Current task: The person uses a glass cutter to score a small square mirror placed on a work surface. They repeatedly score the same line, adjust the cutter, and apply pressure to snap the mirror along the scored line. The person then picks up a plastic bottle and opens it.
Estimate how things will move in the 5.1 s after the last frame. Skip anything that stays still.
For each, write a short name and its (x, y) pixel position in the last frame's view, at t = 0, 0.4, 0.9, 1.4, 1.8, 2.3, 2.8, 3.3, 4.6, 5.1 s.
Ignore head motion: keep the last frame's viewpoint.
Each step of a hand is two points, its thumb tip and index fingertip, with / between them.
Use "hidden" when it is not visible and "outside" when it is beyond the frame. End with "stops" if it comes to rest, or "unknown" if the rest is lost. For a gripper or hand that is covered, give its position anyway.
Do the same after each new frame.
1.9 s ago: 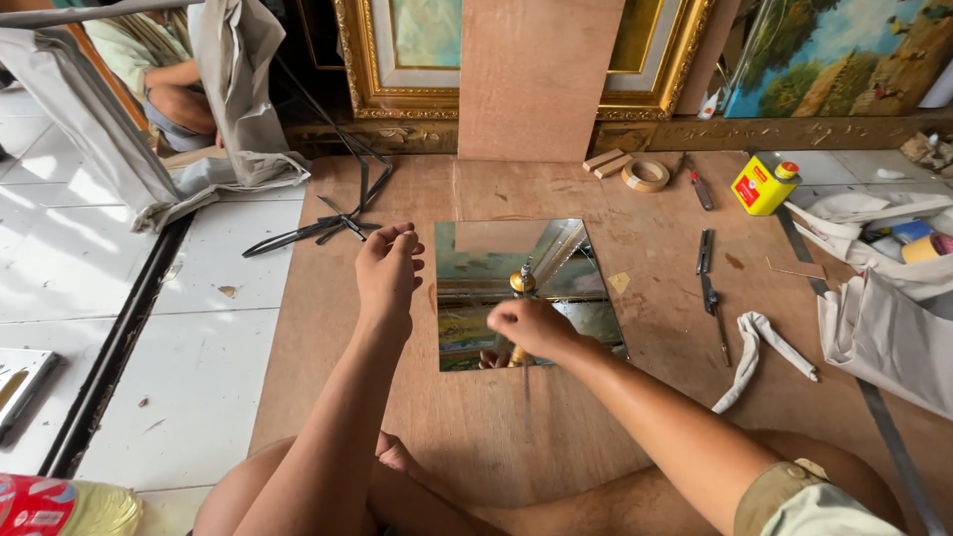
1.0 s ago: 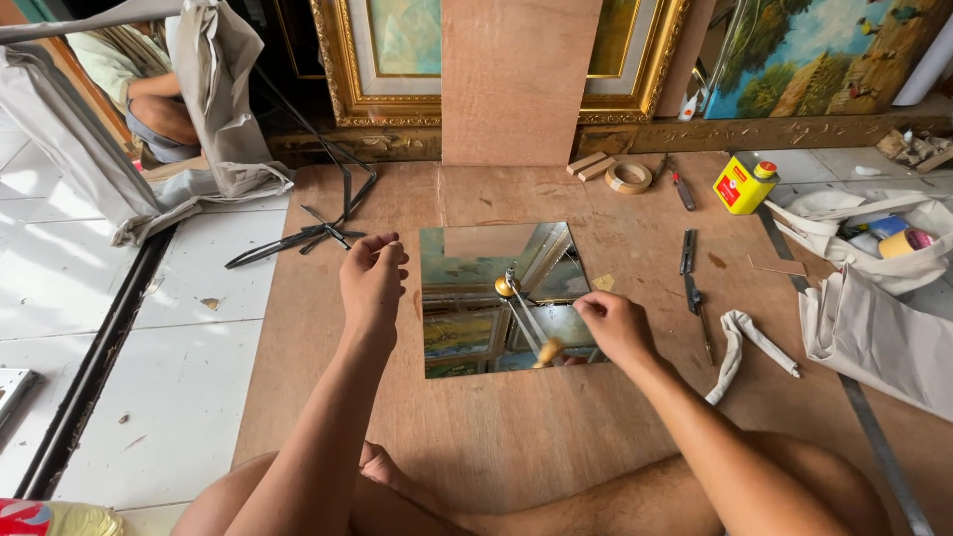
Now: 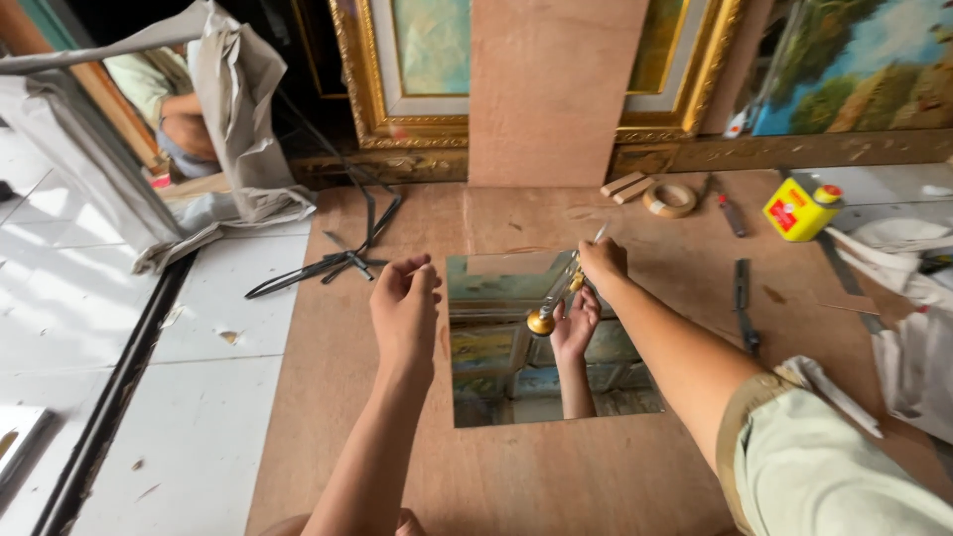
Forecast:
circular glass cutter with brass suction base: (566, 283) (470, 295) (565, 285) (500, 344) (563, 373) (506, 286) (560, 373) (552, 377) (586, 359) (584, 357)
right hand: (581, 243)/(586, 253) (449, 278)/(446, 283) (752, 335)/(805, 309) (610, 347)/(602, 333) (568, 399)/(563, 391) (676, 347)/(687, 319) (565, 381)/(559, 369) (545, 395)/(542, 385) (611, 379)/(609, 375) (606, 383)/(610, 376)

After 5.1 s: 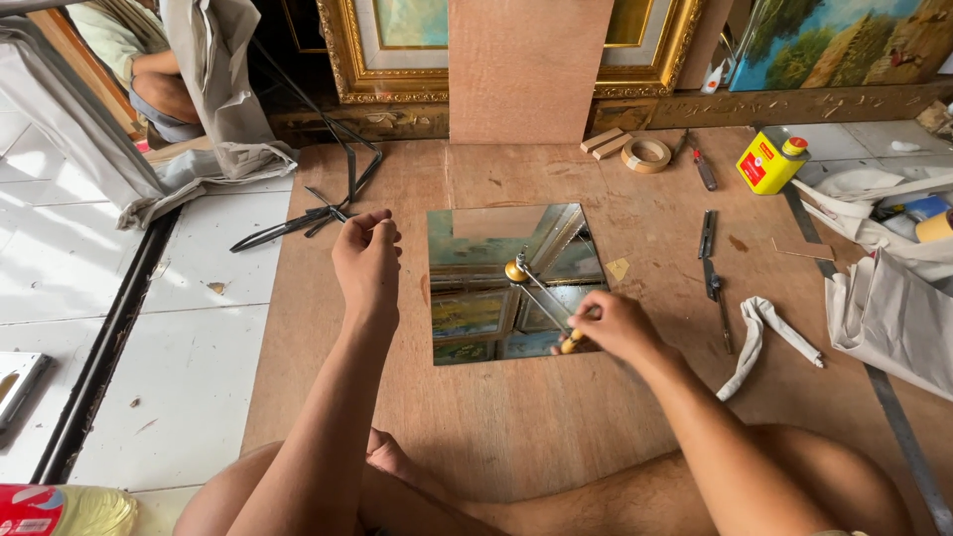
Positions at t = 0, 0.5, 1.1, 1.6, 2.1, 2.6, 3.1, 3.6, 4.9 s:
circular glass cutter with brass suction base: (554, 305) (468, 282) (564, 247) (576, 283) (478, 242) (574, 265) (561, 292) stops
left hand: (387, 225)/(388, 216) (383, 226)/(390, 215) (386, 222)/(387, 214) (390, 223)/(391, 217) (384, 226)/(385, 219) (396, 232)/(396, 223) (413, 235)/(415, 228) (419, 232)/(423, 227) (447, 251)/(452, 246)
right hand: (573, 328)/(578, 323) (464, 394)/(467, 395) (524, 334)/(522, 332) (593, 295)/(601, 276) (507, 345)/(506, 338) (558, 314)/(555, 316) (528, 241)/(530, 248) (511, 243)/(514, 252) (510, 290)/(510, 265)

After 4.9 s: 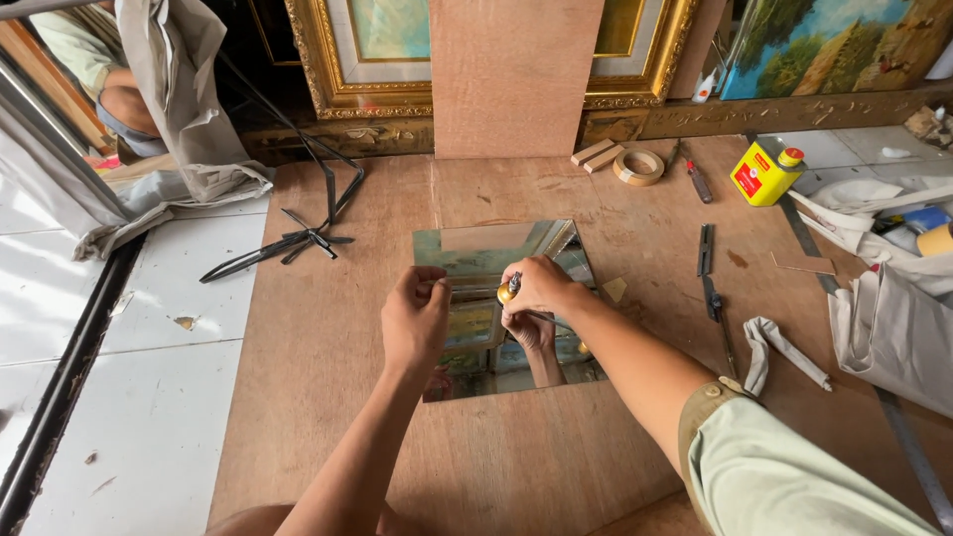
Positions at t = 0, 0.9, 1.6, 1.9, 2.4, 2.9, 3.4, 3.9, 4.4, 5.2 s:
circular glass cutter with brass suction base: (554, 313) (666, 291) (680, 296) stops
pen-style glass cutter: (673, 155) (673, 155) (673, 155) (673, 155) (673, 155) (673, 155) (673, 155) (678, 144) (635, 199) outside
left hand: (437, 281)/(442, 274) (532, 348)/(529, 341) (646, 263)/(649, 255) (665, 252)/(654, 228) (675, 318)/(668, 295) (689, 295)/(683, 274) (646, 188)/(625, 168) (623, 196)/(618, 183) (554, 242)/(552, 230) outside
right hand: (505, 313)/(503, 286) (620, 276)/(641, 266) (725, 230)/(737, 250) (732, 233)/(736, 243) (712, 329)/(725, 335) (735, 303)/(741, 326) (689, 190)/(686, 195) (669, 167)/(674, 165) (638, 192)/(638, 188) outside

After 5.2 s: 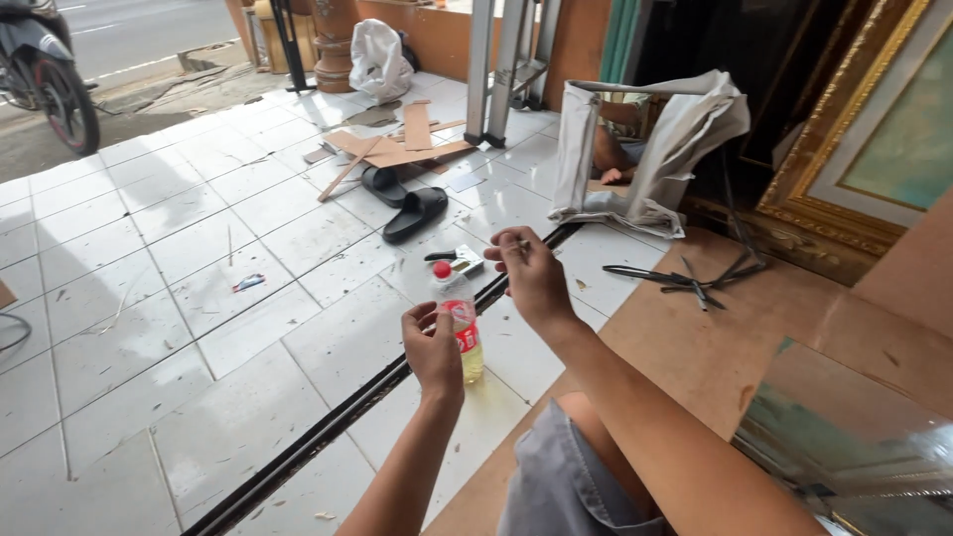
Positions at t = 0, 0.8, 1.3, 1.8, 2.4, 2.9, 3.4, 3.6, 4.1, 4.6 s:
pen-style glass cutter: (521, 249) (517, 274) (447, 259) (488, 246) (530, 292) (590, 358) (588, 302) (572, 303) (536, 308) (571, 304)
clear plastic bottle with red label: (460, 326) (417, 326) (431, 339) (450, 339) (476, 359) (474, 347) (453, 331) (454, 325) (452, 309) (474, 321)
red bottle cap: (441, 270) (404, 284) (420, 280) (493, 276) (541, 321) (590, 381) (582, 388) stops
left hand: (451, 314)/(435, 303) (435, 311)/(394, 299) (456, 339)/(415, 319) (473, 357)/(460, 310) (482, 383)/(490, 338) (477, 373)/(477, 329) (466, 352)/(469, 308) (467, 349)/(471, 302) (457, 332)/(471, 290) (488, 344)/(475, 301)
right hand: (502, 233)/(493, 244) (508, 264)/(495, 269) (401, 281)/(432, 288) (475, 282)/(500, 287) (540, 331)/(529, 311) (590, 395)/(587, 371) (613, 287)/(586, 287) (594, 286)/(567, 288) (537, 293)/(540, 302) (587, 310)/(590, 313)

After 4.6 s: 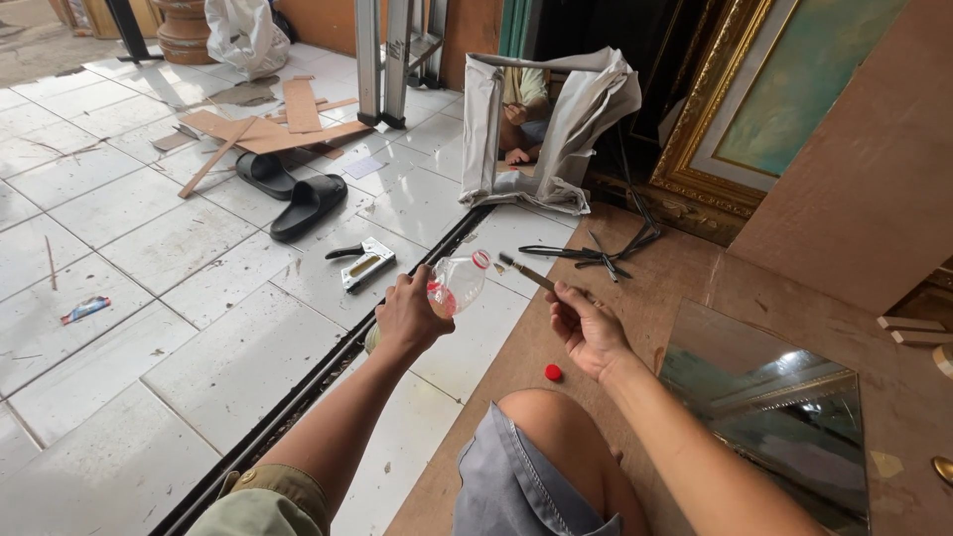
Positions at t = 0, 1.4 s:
pen-style glass cutter: (539, 278) (463, 313)
clear plastic bottle with red label: (432, 302) (395, 313)
left hand: (449, 327)/(431, 279) (425, 324)/(388, 298)
right hand: (557, 286)/(560, 289) (461, 352)/(459, 331)

